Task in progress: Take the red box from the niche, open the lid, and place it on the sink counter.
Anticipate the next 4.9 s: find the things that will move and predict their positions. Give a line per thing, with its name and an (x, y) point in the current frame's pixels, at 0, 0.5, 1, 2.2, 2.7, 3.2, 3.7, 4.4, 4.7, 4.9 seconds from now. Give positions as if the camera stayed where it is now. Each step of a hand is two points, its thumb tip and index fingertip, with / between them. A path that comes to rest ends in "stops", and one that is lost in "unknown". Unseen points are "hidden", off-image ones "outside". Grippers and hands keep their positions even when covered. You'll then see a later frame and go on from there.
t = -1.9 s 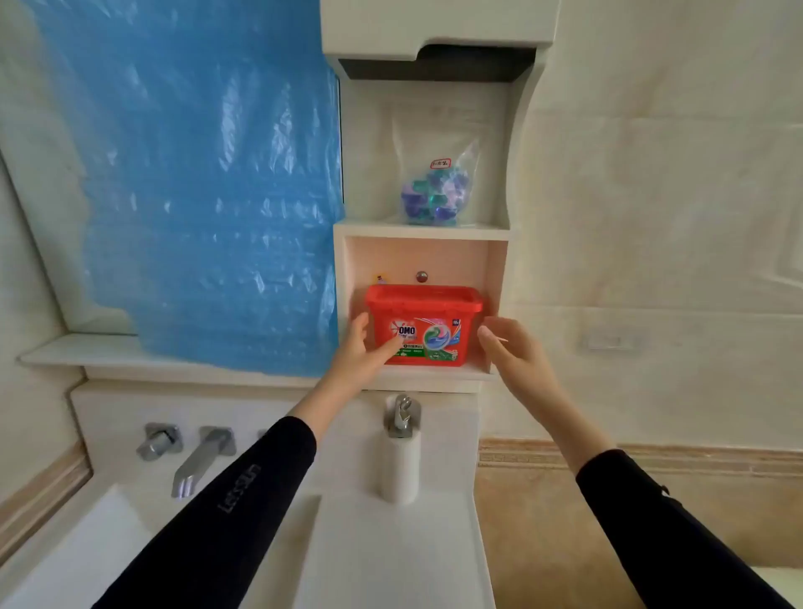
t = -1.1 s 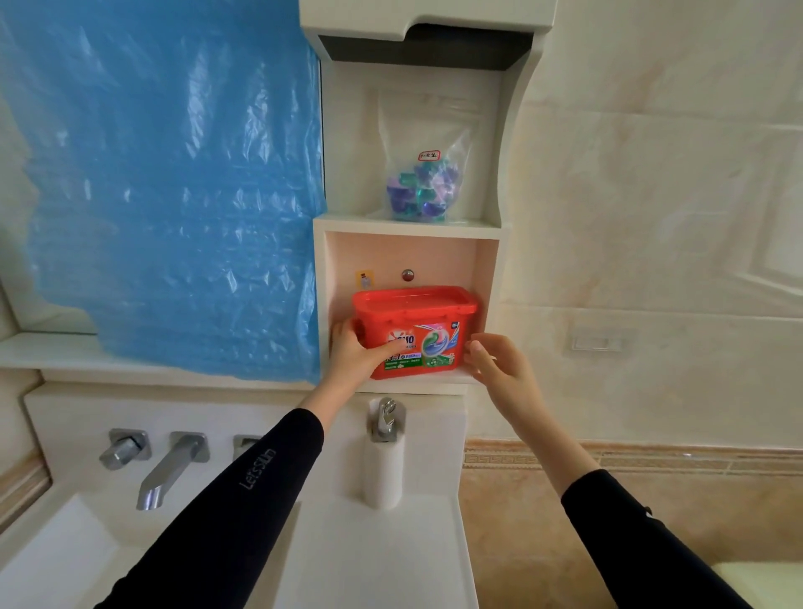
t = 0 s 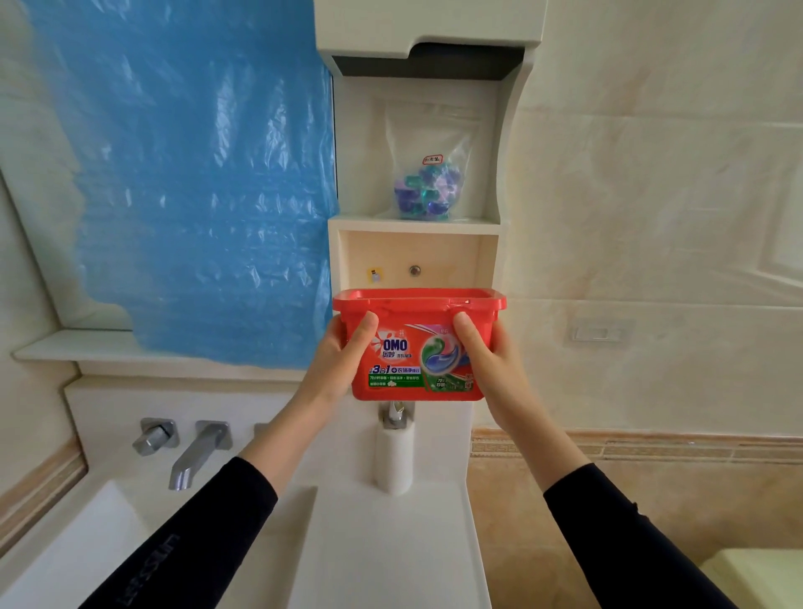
red OMO detergent box: (418, 344) (423, 358) (424, 362) (422, 374) (440, 377) (423, 473) (410, 533) (401, 547) stops
left hand: (376, 311)/(378, 307) (388, 317)/(378, 319) (386, 319)/(380, 319) (347, 294)/(366, 308) (315, 297)/(377, 326) (392, 460)/(384, 404) (383, 562)/(368, 496) (369, 605)/(357, 549) (323, 578)/(323, 547) (310, 497)/(303, 517)
right hand: (455, 313)/(449, 309) (461, 322)/(455, 322) (462, 327)/(461, 328) (453, 360)/(463, 336) (469, 352)/(477, 333) (443, 456)/(460, 417) (425, 551)/(441, 504) outside/(442, 553) (487, 588)/(474, 548) (482, 505)/(477, 510)

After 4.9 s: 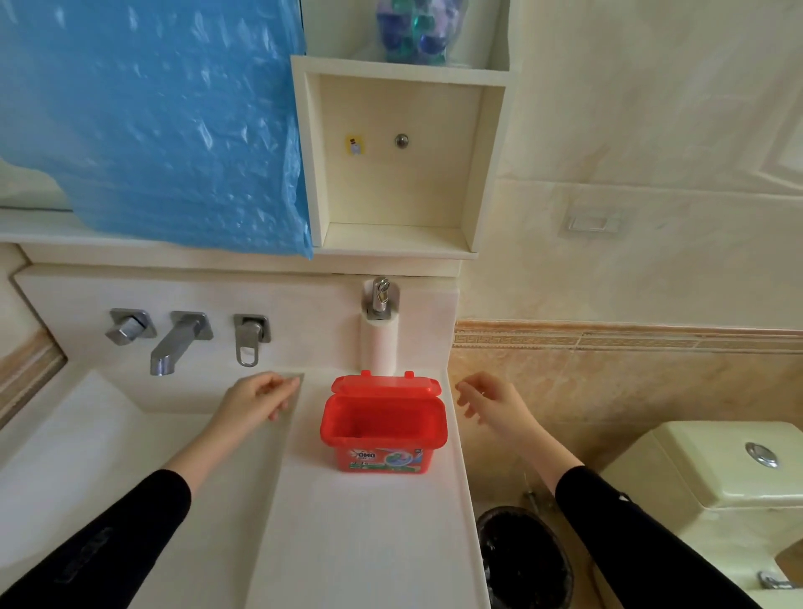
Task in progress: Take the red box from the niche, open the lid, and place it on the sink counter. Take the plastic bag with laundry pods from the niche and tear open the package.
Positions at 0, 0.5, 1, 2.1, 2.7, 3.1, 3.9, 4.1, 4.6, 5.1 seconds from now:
clear plastic zip bag: (419, 25) (419, 25) (419, 25) outside (440, 56) (410, 299) (414, 474) (406, 486) (386, 515) (382, 517)
bunch of purple and teal laundry pods: (418, 29) (418, 29) (418, 29) (434, 38) (417, 134) (396, 326) (393, 493) (388, 508) (381, 529) (377, 533)
left hand: (294, 382)/(288, 400) (315, 187)/(299, 223) (412, 27)/(364, 5) (449, 31)/outside (437, 128)/(407, 92) (406, 342)/(388, 295) (399, 524)/(386, 467) (395, 541)/(385, 476) (387, 568)/(384, 479) (367, 470)/(364, 462)
right hand: (463, 388)/(457, 391) (466, 204)/(463, 239) (510, 113)/(499, 138) (511, 186)/(498, 201) (482, 224)/(468, 244) (459, 296)/(446, 313) (413, 420)/(437, 439) (418, 454)/(435, 471) (391, 487)/(385, 504) (389, 478)/(383, 500)

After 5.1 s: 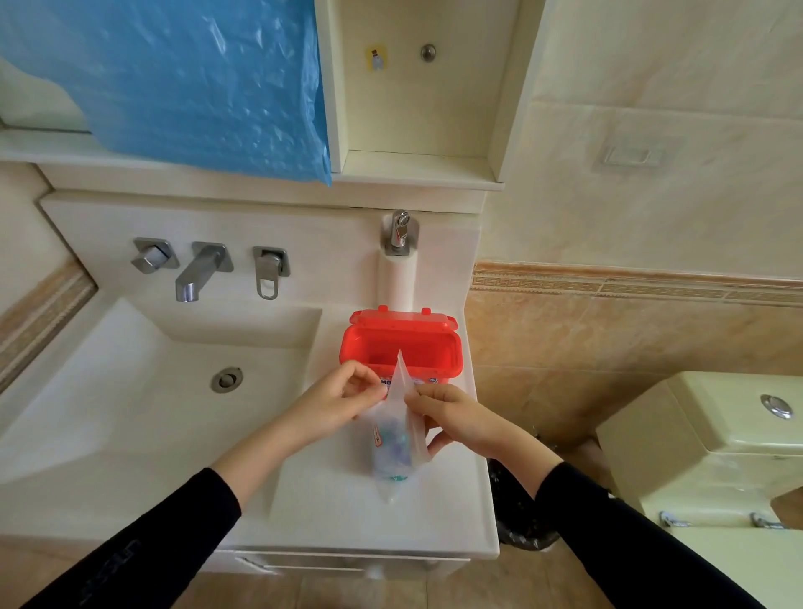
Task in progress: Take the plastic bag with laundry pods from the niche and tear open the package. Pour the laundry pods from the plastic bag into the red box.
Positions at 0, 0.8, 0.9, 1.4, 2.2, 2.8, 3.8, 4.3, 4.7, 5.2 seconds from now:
clear plastic zip bag: (398, 429) (400, 432) (400, 431) (397, 431) (397, 428) (398, 424) (405, 425) (381, 408) (393, 344) (438, 343)
bunch of purple and teal laundry pods: (393, 447) (393, 456) (393, 456) (392, 457) (392, 454) (394, 442) (404, 438) (390, 448) (403, 372) (436, 363)
left hand: (384, 388)/(382, 382) (401, 375)/(403, 408) (402, 376)/(402, 409) (404, 395)/(397, 411) (394, 400)/(392, 415) (350, 394)/(338, 403) (411, 479)/(408, 403) (397, 457)/(387, 423) (413, 385)/(411, 357) (440, 395)/(438, 319)
right hand: (405, 397)/(399, 417) (408, 395)/(391, 412) (407, 402)/(393, 414) (402, 407)/(406, 417) (412, 402)/(415, 412) (459, 397)/(465, 409) (432, 405)/(434, 416) (447, 380)/(440, 426) (452, 351)/(394, 374) (442, 333)/(412, 338)

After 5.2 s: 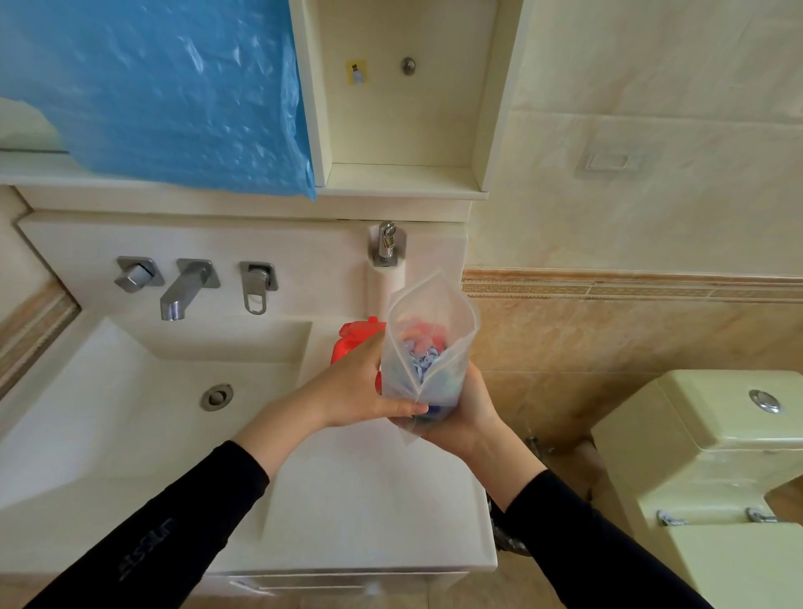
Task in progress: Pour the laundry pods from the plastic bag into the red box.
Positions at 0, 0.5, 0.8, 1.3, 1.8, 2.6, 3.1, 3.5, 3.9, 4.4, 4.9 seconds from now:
red OMO detergent box: (366, 353) (366, 353) (384, 351) (379, 341) stops
clear plastic zip bag: (427, 355) (473, 317) (477, 324) (468, 323) (463, 327) (429, 327) (432, 323) (431, 325) (422, 325) (428, 309) (427, 324)
bunch of purple and teal laundry pods: (425, 375) (473, 346) (479, 346) (476, 342) (478, 325) (447, 300) (449, 297) (443, 301) (438, 301) (442, 291) (415, 330)
left hand: (430, 409)/(425, 331) (352, 389)/(315, 340) (368, 407)/(358, 366) (371, 402)/(376, 364) stops
right hand: (431, 344)/(401, 351) (494, 316)/(459, 319) (509, 324)/(471, 323) (509, 320)/(474, 322) (519, 305)/(502, 304) (477, 275)/(473, 286) (479, 271)/(476, 285) (480, 274)/(475, 287) (465, 266)/(461, 272) (471, 255)/(468, 265) (460, 261)/(465, 274)

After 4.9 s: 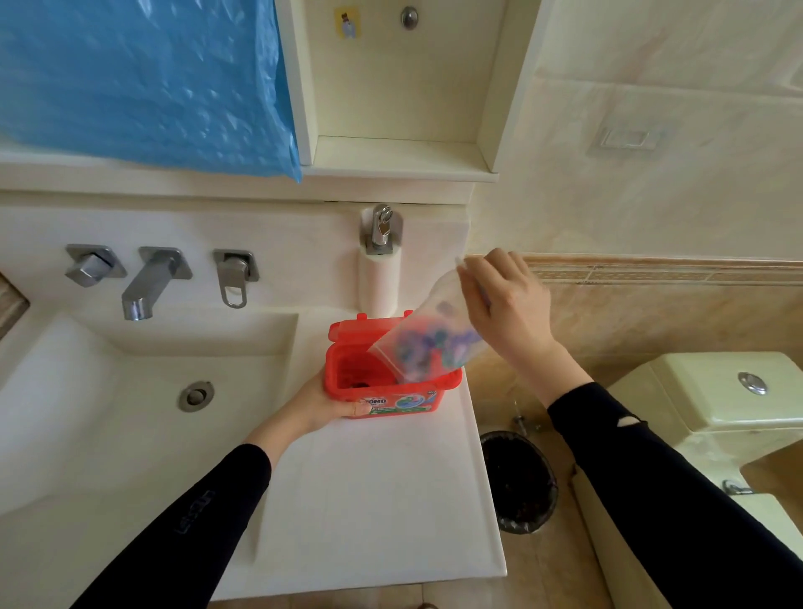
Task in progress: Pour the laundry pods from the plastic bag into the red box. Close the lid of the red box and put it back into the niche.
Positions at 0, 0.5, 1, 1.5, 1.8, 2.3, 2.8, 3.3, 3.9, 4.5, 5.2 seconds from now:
red OMO detergent box: (391, 372) (393, 371) (392, 373) (391, 374) (391, 372) (392, 371) (392, 372) (392, 372) (388, 369) (390, 371) (383, 324)
clear plastic zip bag: (434, 329) (435, 326) (428, 300) (414, 323) (414, 316) (413, 332) (414, 318) (431, 291) (446, 402) (415, 460) (413, 490)
bunch of purple and teal laundry pods: (430, 349) (442, 343) (390, 378) (390, 378) (390, 378) (390, 378) (390, 378) (390, 378) (390, 378) (390, 378) (404, 312)
left hand: (370, 413)/(370, 371) (369, 414)/(372, 371) (371, 414)/(372, 372) (371, 414)/(370, 373) (371, 414)/(372, 371) (372, 413)/(374, 371) (371, 414)/(370, 372) (367, 414)/(367, 375) (376, 412)/(374, 381) (368, 415)/(372, 377) (360, 352)/(348, 314)
right hand: (473, 258)/(476, 272) (460, 248)/(466, 263) (464, 221)/(464, 239) (449, 252)/(447, 258) (449, 249)/(444, 253) (444, 267)/(448, 275) (448, 245)/(448, 250) (468, 207)/(466, 230) (490, 338)/(483, 357) (462, 400)/(464, 414) (434, 354)/(458, 320)

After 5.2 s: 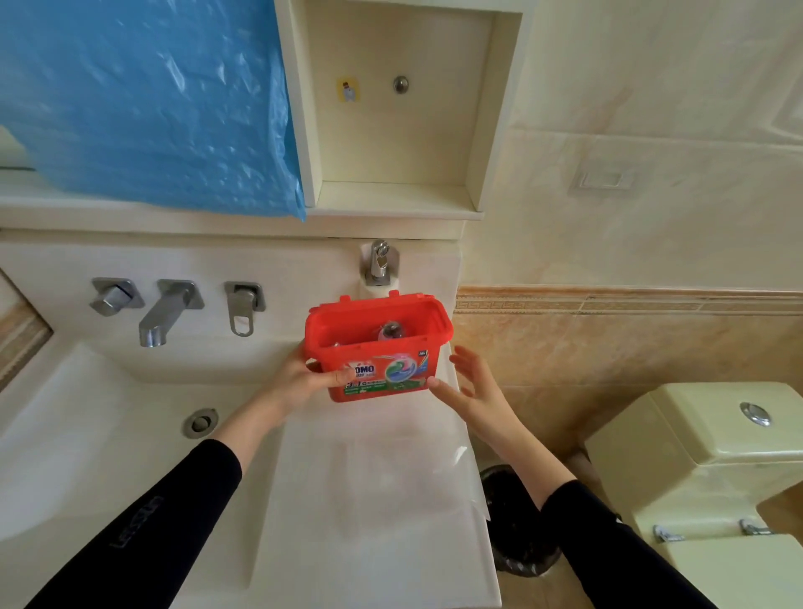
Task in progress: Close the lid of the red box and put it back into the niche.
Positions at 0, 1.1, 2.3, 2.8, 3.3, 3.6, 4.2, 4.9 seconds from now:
red OMO detergent box: (379, 349) (389, 342) (416, 324) (415, 327) (416, 327) (406, 332) (409, 331) (416, 214)
bunch of purple and teal laundry pods: (389, 333) (400, 315) hidden hidden hidden hidden hidden hidden
left hand: (356, 375)/(348, 341) (282, 251)/(332, 268) (356, 303)/(364, 254) (350, 296)/(360, 275) (371, 302)/(388, 261) (418, 298)/(434, 270) (413, 307)/(433, 265) (381, 218)/(357, 176)
right hand: (426, 377)/(451, 346) (415, 341)/(410, 301) (441, 314)/(438, 291) (440, 317)/(436, 295) (440, 316)/(441, 295) (427, 315)/(426, 294) (422, 318)/(425, 295) (438, 211)/(445, 191)

